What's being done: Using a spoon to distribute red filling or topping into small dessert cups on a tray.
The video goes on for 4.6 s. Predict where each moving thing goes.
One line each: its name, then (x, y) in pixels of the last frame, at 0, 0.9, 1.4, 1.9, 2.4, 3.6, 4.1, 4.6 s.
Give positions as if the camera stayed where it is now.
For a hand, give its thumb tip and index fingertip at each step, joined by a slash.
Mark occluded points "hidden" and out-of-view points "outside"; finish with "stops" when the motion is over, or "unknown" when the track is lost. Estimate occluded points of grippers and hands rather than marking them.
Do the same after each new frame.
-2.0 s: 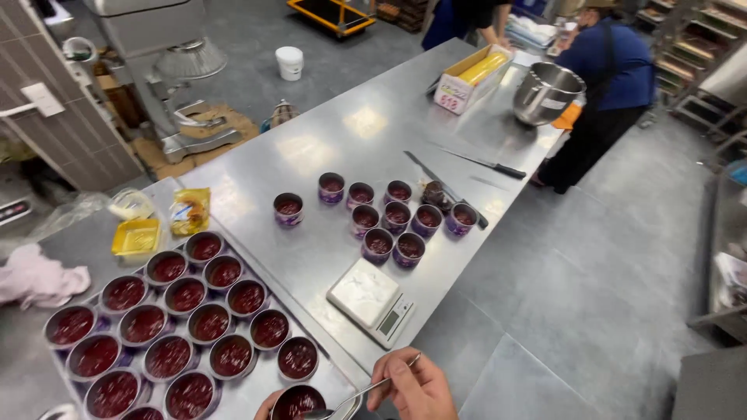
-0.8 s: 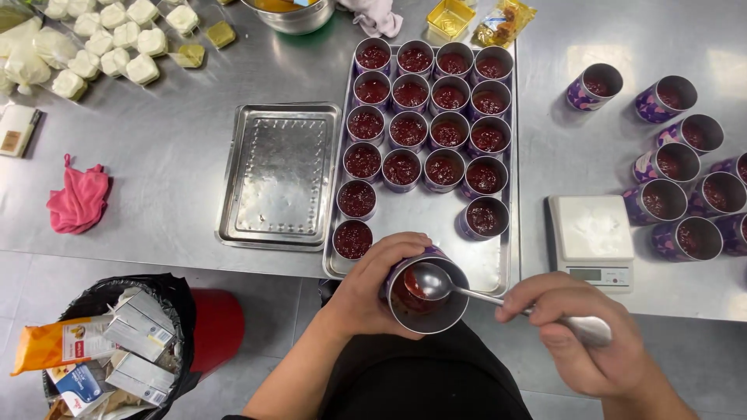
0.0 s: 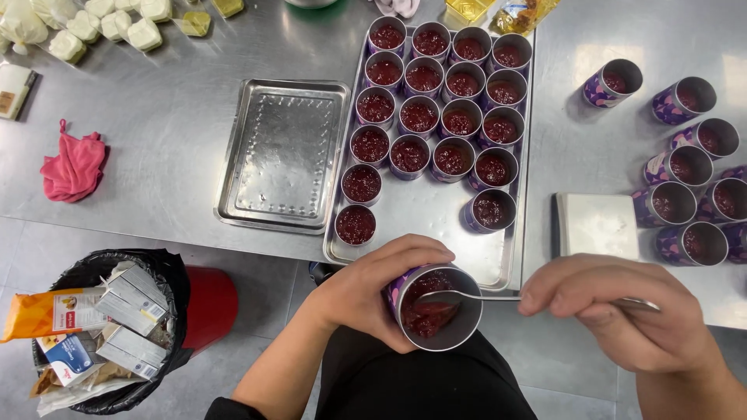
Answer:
metal spoon: (514, 297) (501, 294) (501, 335) (519, 333) (551, 317) (532, 307) (530, 316) (537, 305)
purple cup of red filling: (434, 306) (424, 274) (445, 288) (458, 289) (460, 283) (476, 258) (480, 261) (480, 274)
left hand: (415, 346)/(450, 260) (377, 257)/(451, 224) (405, 241)/(477, 230) (438, 235)/(491, 249) (435, 225)/(494, 245) (438, 225)/(492, 218) stops
right hand: (570, 307)/(553, 308) (561, 325)/(543, 305) (551, 375)/(532, 363) (566, 371)/(551, 359) (602, 343)/(588, 333) (551, 351)/(544, 323) (599, 348)/(562, 325) (615, 323)/(575, 308)

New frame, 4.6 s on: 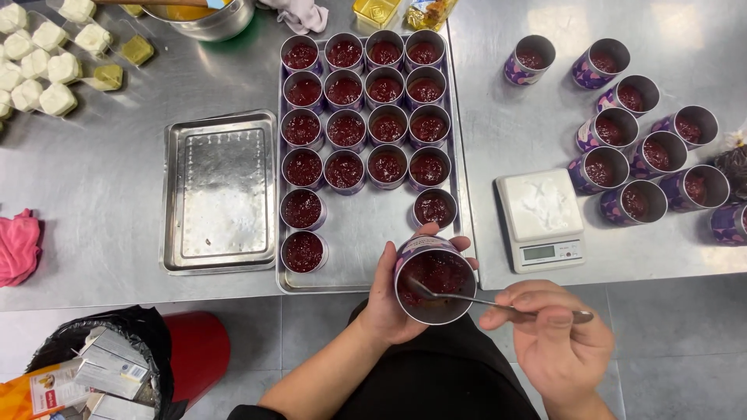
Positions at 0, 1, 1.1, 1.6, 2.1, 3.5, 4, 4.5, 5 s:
metal spoon: (490, 304) (484, 334) (482, 347) (500, 332) (495, 324) (476, 313) (449, 318) (498, 229) (521, 251)
purple cup of red filling: (434, 282) (441, 312) (437, 318) (408, 321) (393, 316) (372, 344) (355, 337) (350, 296) (350, 236)
left hand: (387, 240)/(436, 226) (413, 244)/(461, 267) (415, 247)/(459, 273) (396, 249)/(442, 263) (381, 250)/(422, 244) (393, 248)/(444, 280) (377, 260)/(423, 288) (349, 264)/(393, 255) (342, 251)/(376, 245)
right hand: (564, 312)/(525, 302) (522, 377)/(516, 357) (519, 387)/(519, 371) (548, 362)/(540, 344) (545, 332)/(531, 320) (522, 312)/(503, 310) (490, 316)/(476, 316) (559, 224)/(545, 229) (579, 246)/(564, 250)

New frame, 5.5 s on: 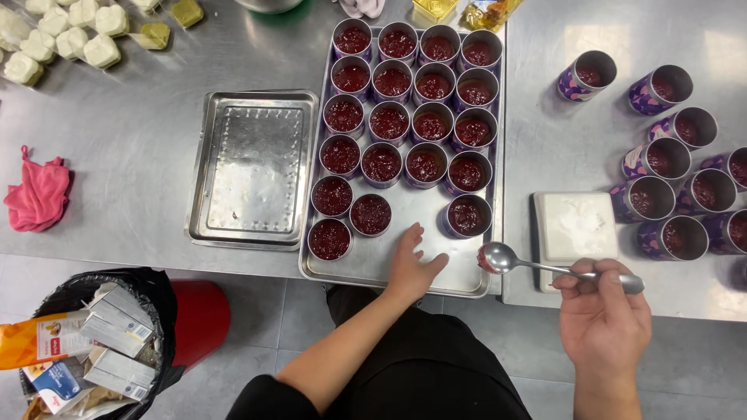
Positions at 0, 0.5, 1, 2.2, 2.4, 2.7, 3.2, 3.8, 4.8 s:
metal spoon: (554, 270) (580, 285) (510, 299) (519, 315) (516, 303) (506, 324) (497, 328) (498, 332) (508, 324)
purple cup of red filling: (467, 217) (469, 215) (456, 286) (436, 302) (437, 307) (436, 314) (441, 325) (442, 327) (425, 303)
left hand: (443, 256)/(417, 225) (480, 240)/(454, 195) (456, 316)/(449, 247) (388, 320)/(453, 246) (388, 268)/(457, 240) (395, 259)/(458, 250) (417, 267)/(472, 272) (425, 266)/(470, 272) (391, 261)/(446, 251)
right hand: (614, 274)/(599, 270) (644, 300)/(622, 291) (554, 316)/(540, 304) (590, 312)/(564, 304) (580, 314)/(559, 304) (558, 330)/(538, 319) (554, 333)/(534, 326) (546, 334)/(530, 328) (549, 342)/(541, 328)

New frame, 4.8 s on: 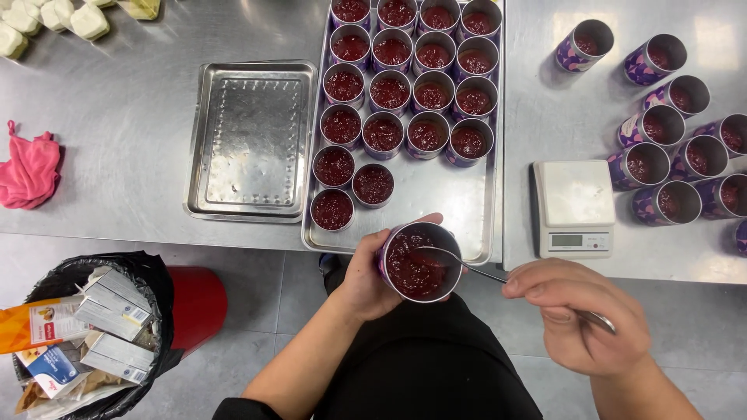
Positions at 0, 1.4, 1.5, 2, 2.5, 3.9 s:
metal spoon: (502, 280) (488, 293) (491, 290) (485, 284) (486, 306) (552, 235)
purple cup of red filling: (420, 262) (432, 259) (433, 261) (429, 269) (427, 273) (387, 240)
left hand: (385, 227)/(440, 218) (387, 226)/(431, 210) (389, 226)/(431, 210) (389, 226)/(440, 219) (390, 221)/(449, 229) (365, 228)/(398, 227)
right hand: (542, 294)/(533, 283) (539, 306)/(519, 290) (541, 302)/(520, 286) (522, 310)/(518, 298) (523, 328)/(517, 319) (620, 249)/(603, 248)

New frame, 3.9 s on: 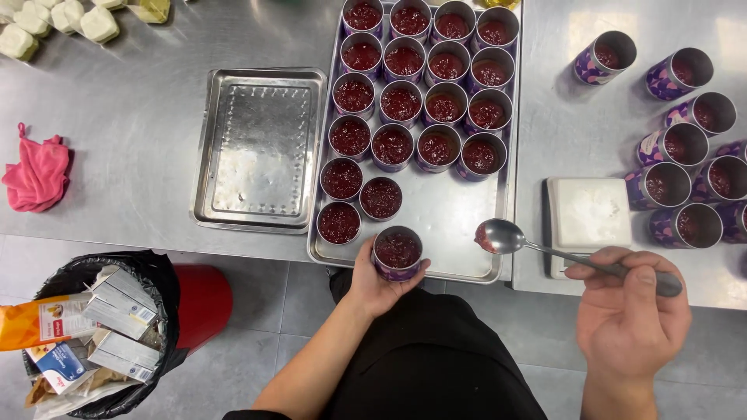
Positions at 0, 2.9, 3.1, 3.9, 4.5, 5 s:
metal spoon: (570, 257) hidden hidden (493, 236) (493, 241) (482, 242)
purple cup of red filling: (397, 252) hidden (338, 210) stops
purple cup of red filling: (438, 148) (436, 197) (434, 229) (379, 181) (368, 204) (389, 184)
left hand: (375, 238)/(409, 238) (446, 202)/(447, 183) (444, 237)/(441, 198) (420, 254)/(424, 168) (397, 270)/(418, 181) (409, 201)/(416, 163)

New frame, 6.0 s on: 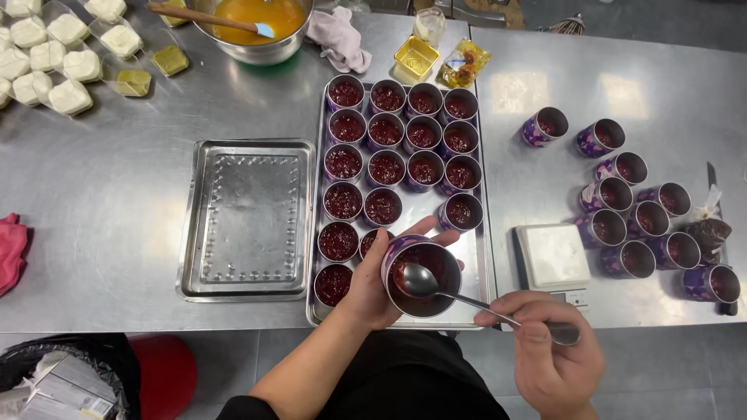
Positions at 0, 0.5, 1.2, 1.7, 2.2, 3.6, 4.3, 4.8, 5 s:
metal spoon: (481, 306) (489, 312) (492, 317) (515, 337) (487, 340) (498, 336) (490, 337) (471, 353) (494, 344)
purple cup of red filling: (421, 276) (428, 285) (435, 287) (435, 293) (436, 302) stops
left hand: (379, 226)/(433, 219) (386, 222)/(448, 229) (399, 231)/(460, 247) (398, 236)/(460, 249) (401, 239)/(466, 263) stops
right hand: (537, 322)/(526, 312) (536, 340)/(528, 327) (508, 358)/(517, 342) (560, 366)/(550, 355) (526, 370)/(529, 362) (527, 380)/(535, 359) (503, 392)/(517, 373) (485, 399)/(497, 384) (516, 384)/(522, 366)

